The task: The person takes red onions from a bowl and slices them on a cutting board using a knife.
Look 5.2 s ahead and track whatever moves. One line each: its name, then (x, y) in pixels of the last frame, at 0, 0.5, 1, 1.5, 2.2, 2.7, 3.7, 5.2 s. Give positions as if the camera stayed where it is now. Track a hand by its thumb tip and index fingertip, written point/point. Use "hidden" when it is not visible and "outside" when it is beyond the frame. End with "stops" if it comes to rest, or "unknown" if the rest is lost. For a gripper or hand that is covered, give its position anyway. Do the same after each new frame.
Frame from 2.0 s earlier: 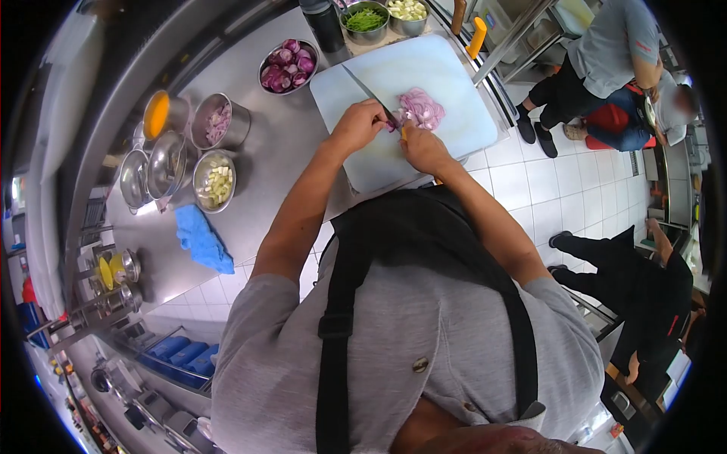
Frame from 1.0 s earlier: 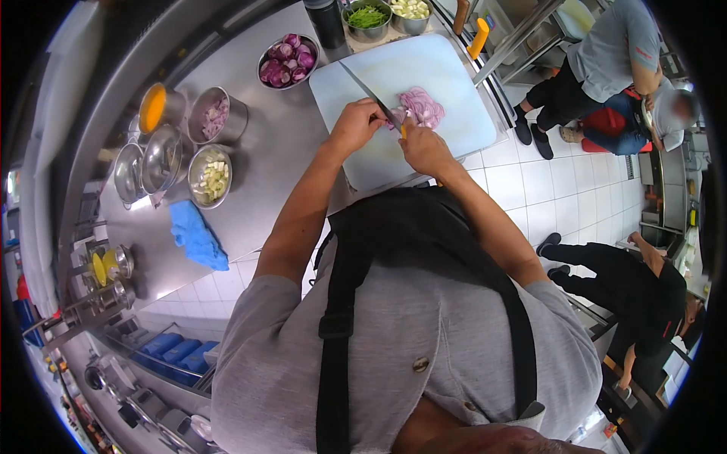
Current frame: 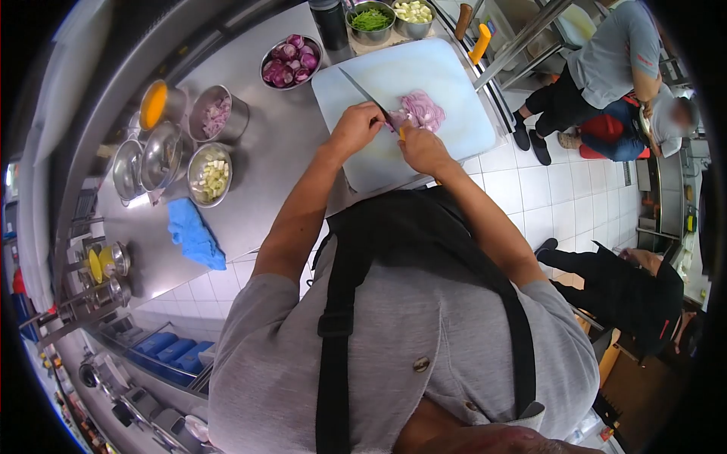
chef's knife with yellow handle: (389, 119) (393, 120) (391, 121) (395, 124) (388, 120) (405, 114) (444, 116) (424, 129)
pile of red onion slices: (421, 111) (421, 111) (421, 111) (421, 111) (421, 111) (421, 111) (414, 114) (398, 114)
steel bowl of sliced onions: (217, 116) (217, 116) (217, 116) (217, 116) (217, 116) (217, 116) (217, 116) (239, 127)
left hand: (380, 123)/(380, 120) (381, 124)/(381, 120) (381, 123)/(382, 120) (380, 122)/(380, 119) (380, 123)/(382, 119) (422, 149)/(425, 114) (426, 140)/(393, 87) (287, 137)/(266, 123)
right hand: (401, 141)/(408, 131) (404, 144)/(412, 131) (403, 143)/(410, 132) (406, 146)/(414, 133) (398, 140)/(406, 126) (431, 146)/(434, 126) (452, 142)/(452, 132) (434, 161)/(437, 140)

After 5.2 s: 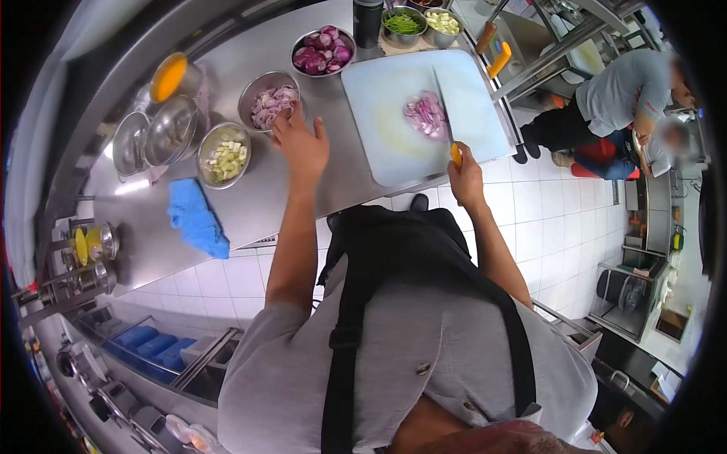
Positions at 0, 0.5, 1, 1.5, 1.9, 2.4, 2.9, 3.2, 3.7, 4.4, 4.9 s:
chef's knife with yellow handle: (449, 131) (477, 132) (497, 140) (443, 151) (452, 125) (441, 134) (438, 132) (438, 136) (427, 131) (424, 122) (427, 122)
pile of red onion slices: (426, 115) (433, 117) (451, 90) (444, 93) stops
steel bowl of sliced onions: (270, 104) (290, 108) stops
peeled red onion: hidden hidden hidden hidden (311, 57) (391, 91) (407, 112) (406, 112) (406, 111) (412, 121) (412, 122)
left hand: (320, 122)/(300, 104) (444, 154)/(417, 102) (463, 100)/(448, 70) (392, 29)/(395, 27) (321, 62)/(313, 51) (397, 91)/(388, 80) (402, 114)/(400, 109) (403, 116)/(400, 111) (401, 114)/(400, 109) (409, 123)/(410, 114) (408, 123)/(410, 115)
right hand: (456, 161)/(460, 142) (481, 163)/(485, 148) (501, 175)/(504, 159) (466, 178)/(459, 158) (471, 161)/(466, 141) (451, 159)/(455, 151) (446, 154)/(453, 148) (448, 161)/(456, 154) (433, 152)/(441, 146) (431, 142)/(438, 135) (432, 138)/(438, 133)

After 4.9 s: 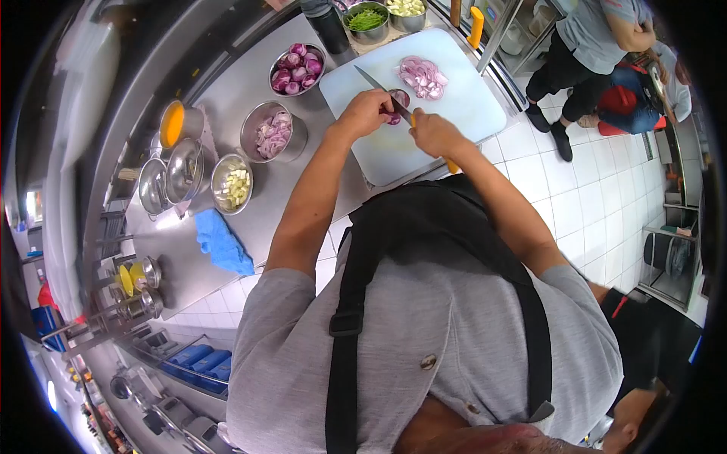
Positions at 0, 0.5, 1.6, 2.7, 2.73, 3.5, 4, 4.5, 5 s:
chef's knife with yellow handle: (404, 113) (403, 110) (400, 112) (398, 113) (395, 114) (396, 110) (394, 111) (388, 114) (384, 108)
left hand: (389, 119)/(389, 110) (390, 121)/(386, 112) (388, 120)/(384, 112) (387, 120)/(382, 114) (387, 120)/(382, 114) (385, 119)/(381, 115) (383, 119)/(379, 115) (377, 123)/(376, 118) (381, 122)/(383, 113)
right hand: (413, 129)/(420, 122) (409, 126)/(418, 121) (409, 129)/(417, 126) (405, 129)/(413, 124) (404, 130)/(412, 125) (401, 129)/(410, 126) (401, 130)/(408, 124) (393, 133)/(402, 126) (393, 125)/(402, 120)

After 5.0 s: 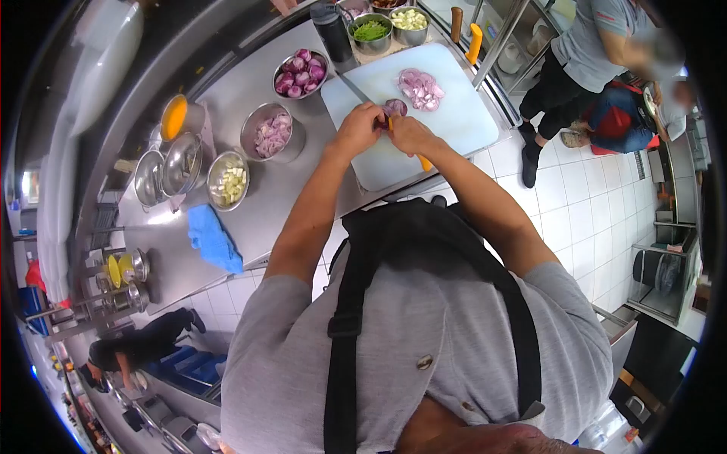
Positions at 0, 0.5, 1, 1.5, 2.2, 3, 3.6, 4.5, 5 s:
chef's knife with yellow handle: (382, 116) (389, 119) (392, 121) (395, 123) (390, 124) (391, 123) (390, 123) (387, 119) (384, 116)
right hand: (389, 133)/(397, 128) (400, 141)/(407, 125) (396, 140)/(402, 127) (401, 138)/(409, 126) (397, 142)/(405, 134) (403, 141)/(409, 131) (400, 141)/(408, 134) (400, 138)/(406, 134) (392, 134)/(399, 130)

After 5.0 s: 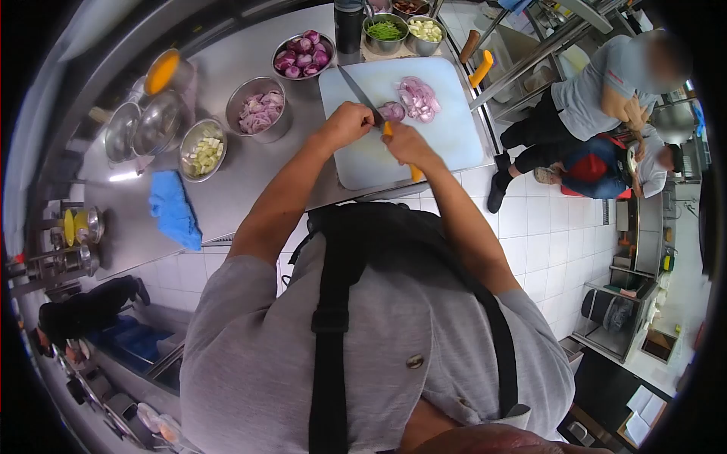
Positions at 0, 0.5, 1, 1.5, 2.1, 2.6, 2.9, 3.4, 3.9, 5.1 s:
chef's knife with yellow handle: (379, 118) (369, 144) (374, 143) (412, 128) (393, 122) (393, 123) (393, 123) stops
red onion half: (392, 111) (396, 106) (400, 102) (381, 122) stops
left hand: (368, 123)/(370, 119) (401, 120)/(391, 106) (412, 118)/(404, 98) (382, 129)/(376, 110) (377, 127)/(381, 119) (377, 129)/(380, 120) stops
right hand: (384, 137)/(391, 135) (376, 167)/(384, 166) (379, 164)/(386, 157) (413, 147)/(423, 142) (397, 144)/(407, 139) (395, 140)/(406, 136) (395, 141)/(406, 138) (396, 140)/(404, 139) (393, 141)/(400, 137) (391, 142)/(396, 137)

